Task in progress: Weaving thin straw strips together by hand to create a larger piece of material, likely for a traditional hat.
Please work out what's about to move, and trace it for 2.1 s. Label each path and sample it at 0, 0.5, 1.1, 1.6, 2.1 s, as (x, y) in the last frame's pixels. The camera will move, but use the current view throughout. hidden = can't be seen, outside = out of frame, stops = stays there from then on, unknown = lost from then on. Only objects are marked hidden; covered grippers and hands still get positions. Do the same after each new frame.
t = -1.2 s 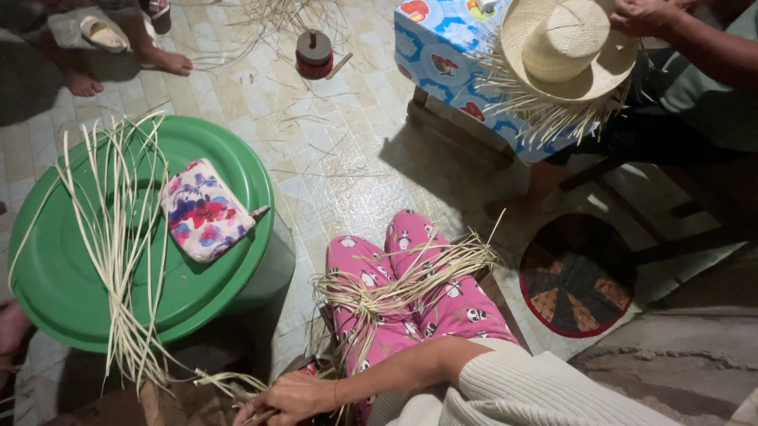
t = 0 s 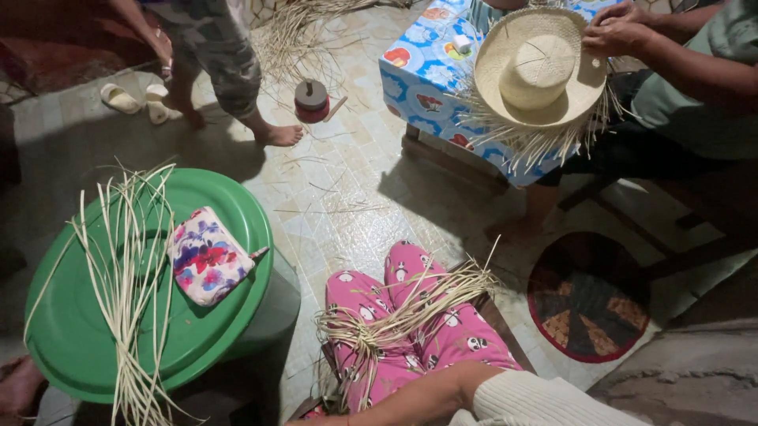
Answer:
flat wooden stick: hidden (231, 384) (345, 218) (428, 135) (524, 91)
long thin straw strip: hidden hidden (314, 331) (359, 262) (393, 237)

